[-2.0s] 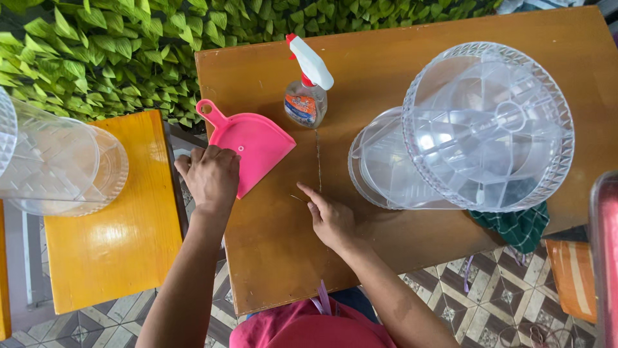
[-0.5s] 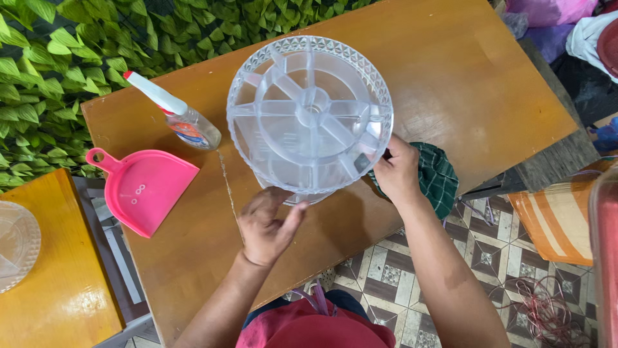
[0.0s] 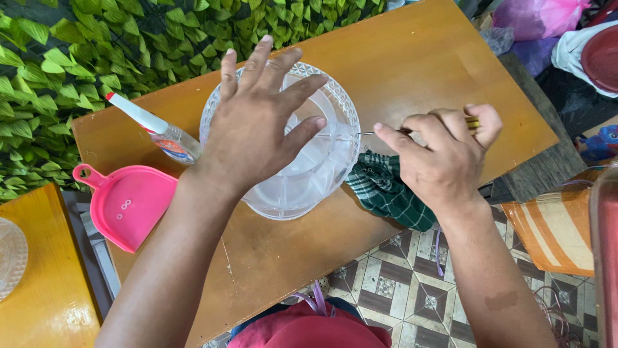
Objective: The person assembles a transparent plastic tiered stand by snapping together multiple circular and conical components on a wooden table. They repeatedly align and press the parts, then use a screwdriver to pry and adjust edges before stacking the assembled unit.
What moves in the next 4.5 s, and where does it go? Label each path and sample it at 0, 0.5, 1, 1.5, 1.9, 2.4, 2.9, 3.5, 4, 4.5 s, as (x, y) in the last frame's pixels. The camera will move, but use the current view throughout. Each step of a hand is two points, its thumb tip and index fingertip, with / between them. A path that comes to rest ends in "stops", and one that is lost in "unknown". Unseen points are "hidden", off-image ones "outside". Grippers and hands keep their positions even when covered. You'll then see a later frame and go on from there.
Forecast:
round clear plastic tray with patterned rim: (282, 130) (294, 141) (294, 139) (293, 139) (294, 138) (293, 141) (291, 140) (286, 126) stops
yellow and black screwdriver: (425, 129) (419, 124) (419, 126) (417, 116) (415, 119) (424, 124) (437, 98) (268, 244) (184, 240) (255, 246)
small clear plastic ring: hidden hidden hidden hidden hidden hidden hidden (234, 243) (124, 225) hidden
left hand: (317, 124)/(319, 80) (339, 127)/(336, 90) (342, 126)/(338, 91) (342, 125)/(335, 91) (341, 126)/(335, 90) (342, 132)/(341, 91) (343, 130)/(338, 93) (229, 252)/(220, 238) (122, 227)/(122, 227) (117, 204)/(114, 206)
right hand: (402, 130)/(382, 133) (389, 128)/(376, 136) (386, 136)/(378, 131) (386, 124)/(369, 132) (378, 133)/(364, 138) (377, 134)/(373, 136) (389, 135)/(398, 131) (261, 248)/(244, 237) (189, 244)/(176, 231) (240, 242)/(239, 230)

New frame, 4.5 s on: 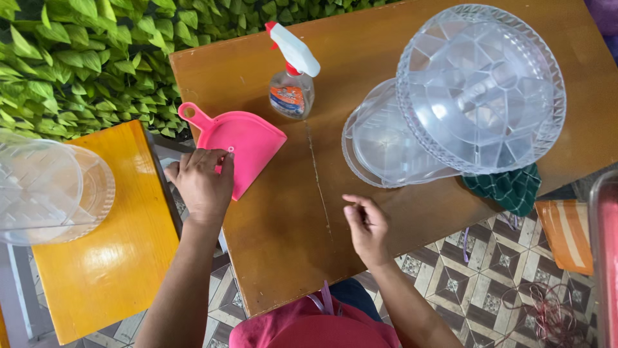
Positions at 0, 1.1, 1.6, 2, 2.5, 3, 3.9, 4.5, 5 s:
round clear plastic tray with patterned rim: (481, 89) (481, 89) (481, 89) (461, 99) (555, 82) (497, 112) (416, 62) stops
yellow and black screwdriver: (363, 214) hidden (596, 130) (519, 169) (542, 178) (482, 172) (487, 132) (453, 164) (447, 168)
left hand: (231, 156)/(227, 157) (416, 174)/(409, 168) (509, 90)/(524, 50) (389, 102)/(362, 69) (456, 164)/(452, 124) (422, 191)/(421, 164) (411, 188)/(410, 160) (442, 153)/(449, 135) (502, 114)/(503, 87)
right hand: (347, 208)/(347, 197) (480, 138)/(477, 129) (586, 131)/(591, 118) (538, 143)/(525, 110) (589, 147)/(580, 133) (504, 147)/(522, 143) (498, 111)/(490, 107) (452, 171)/(449, 155) (441, 168)/(437, 154)

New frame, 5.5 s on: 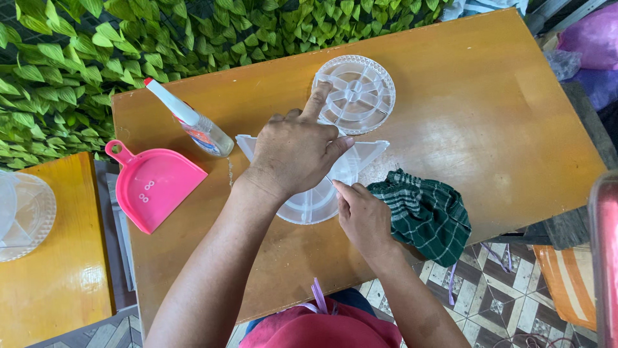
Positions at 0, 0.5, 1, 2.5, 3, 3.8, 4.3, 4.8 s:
yellow and black screwdriver: (342, 192) (337, 195) hidden (209, 231) (256, 243) (361, 204) (347, 197) (344, 189)
left hand: (348, 143)/(328, 147) (350, 143)/(331, 148) (350, 143)/(331, 147) (156, 199)/(154, 196) (146, 184)/(145, 180) (302, 226)/(280, 205) (350, 136)/(330, 132) (349, 139)/(325, 152)
right hand: (338, 195)/(335, 179) (334, 193)/(328, 178) (348, 191)/(333, 176) (210, 233)/(198, 213) (254, 243)/(247, 230) (356, 206)/(356, 194) (342, 201)/(340, 189) (342, 195)/(339, 183)

